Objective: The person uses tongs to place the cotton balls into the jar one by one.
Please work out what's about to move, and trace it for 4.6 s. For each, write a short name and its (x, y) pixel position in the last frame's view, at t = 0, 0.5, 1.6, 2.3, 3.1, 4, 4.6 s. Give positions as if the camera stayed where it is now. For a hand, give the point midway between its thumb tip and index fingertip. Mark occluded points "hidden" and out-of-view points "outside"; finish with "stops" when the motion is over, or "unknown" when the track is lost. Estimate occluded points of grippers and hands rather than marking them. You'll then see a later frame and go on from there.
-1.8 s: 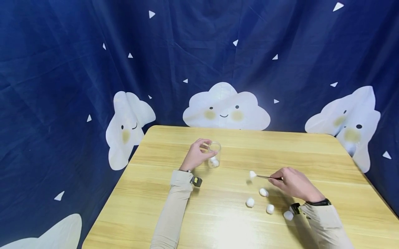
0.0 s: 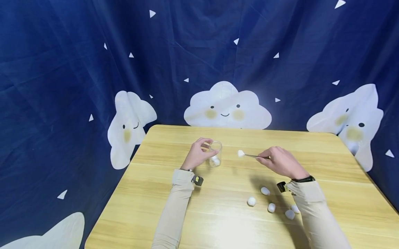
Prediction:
metal tweezers: (257, 156) (252, 152) (245, 143) (237, 142) (231, 144) stops
white cotton ball: (241, 154) (236, 149) (229, 140) (222, 140) (216, 142) (215, 143) hidden
right hand: (257, 161) (252, 155) (244, 146) (236, 146) (230, 148) stops

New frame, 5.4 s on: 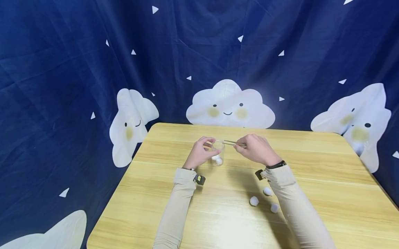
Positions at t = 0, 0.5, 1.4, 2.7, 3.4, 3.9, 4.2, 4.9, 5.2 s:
metal tweezers: (235, 143) (240, 145) (252, 150) (267, 171) (278, 185) (282, 192) stops
right hand: (237, 150) (240, 149) (252, 154) (268, 176) (278, 190) (281, 197) stops

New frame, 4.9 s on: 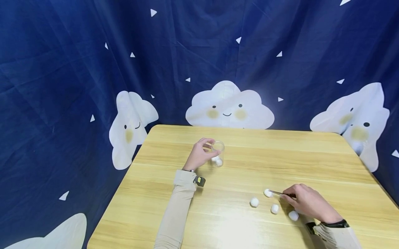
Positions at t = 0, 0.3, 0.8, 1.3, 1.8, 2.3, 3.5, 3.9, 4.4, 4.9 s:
metal tweezers: (282, 194) (282, 193) (284, 191) (283, 188) (283, 185) (280, 180) (272, 169) (271, 165) (266, 160) (260, 153)
white cotton ball: (268, 193) (268, 192) (269, 190) (268, 188) (268, 184) (266, 179) (258, 168) (256, 164) (251, 159) (246, 152)
right hand: (281, 201) (281, 199) (283, 197) (283, 193) (282, 189) (279, 185) (271, 173) (270, 168) (264, 164) (258, 157)

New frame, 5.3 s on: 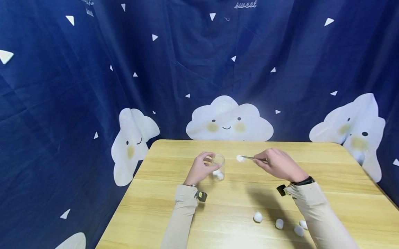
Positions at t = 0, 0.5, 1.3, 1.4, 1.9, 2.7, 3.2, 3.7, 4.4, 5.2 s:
metal tweezers: (254, 158) (249, 154) (241, 150) (240, 149) (237, 150) (234, 153) stops
white cotton ball: (241, 158) (235, 154) (228, 149) (227, 150) (224, 150) (221, 153) stops
right hand: (253, 162) (248, 158) (240, 155) (240, 155) (235, 155) (236, 158) stops

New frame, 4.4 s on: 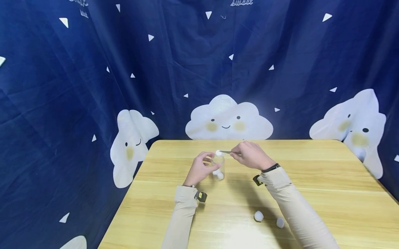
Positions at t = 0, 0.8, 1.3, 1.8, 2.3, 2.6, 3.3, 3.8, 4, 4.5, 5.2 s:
metal tweezers: (231, 152) (230, 152) (231, 152) (231, 152) (235, 151) (241, 150) (252, 155) (263, 161) (266, 165) (273, 183) (277, 203)
right hand: (234, 158) (233, 158) (234, 158) (233, 158) (238, 158) (245, 157) (257, 161) (265, 168) (267, 173) (273, 191) (278, 211)

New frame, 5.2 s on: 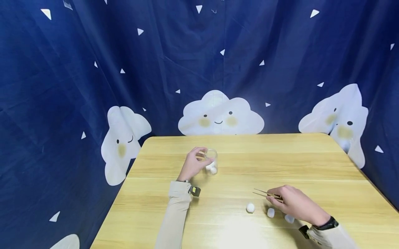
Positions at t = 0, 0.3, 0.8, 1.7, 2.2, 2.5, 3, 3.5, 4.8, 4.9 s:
metal tweezers: (267, 195) (267, 203) (265, 210) (265, 211) (265, 210) (265, 209) (264, 205) (264, 199) (256, 170) (256, 168)
white cotton ball: (250, 208) (250, 208) (250, 208) (249, 209) (249, 208) (248, 207) (248, 203) (247, 197) (239, 168) (239, 166)
right hand: (268, 203) (268, 211) (268, 218) (267, 219) (268, 218) (267, 217) (266, 214) (267, 207) (257, 177) (257, 175)

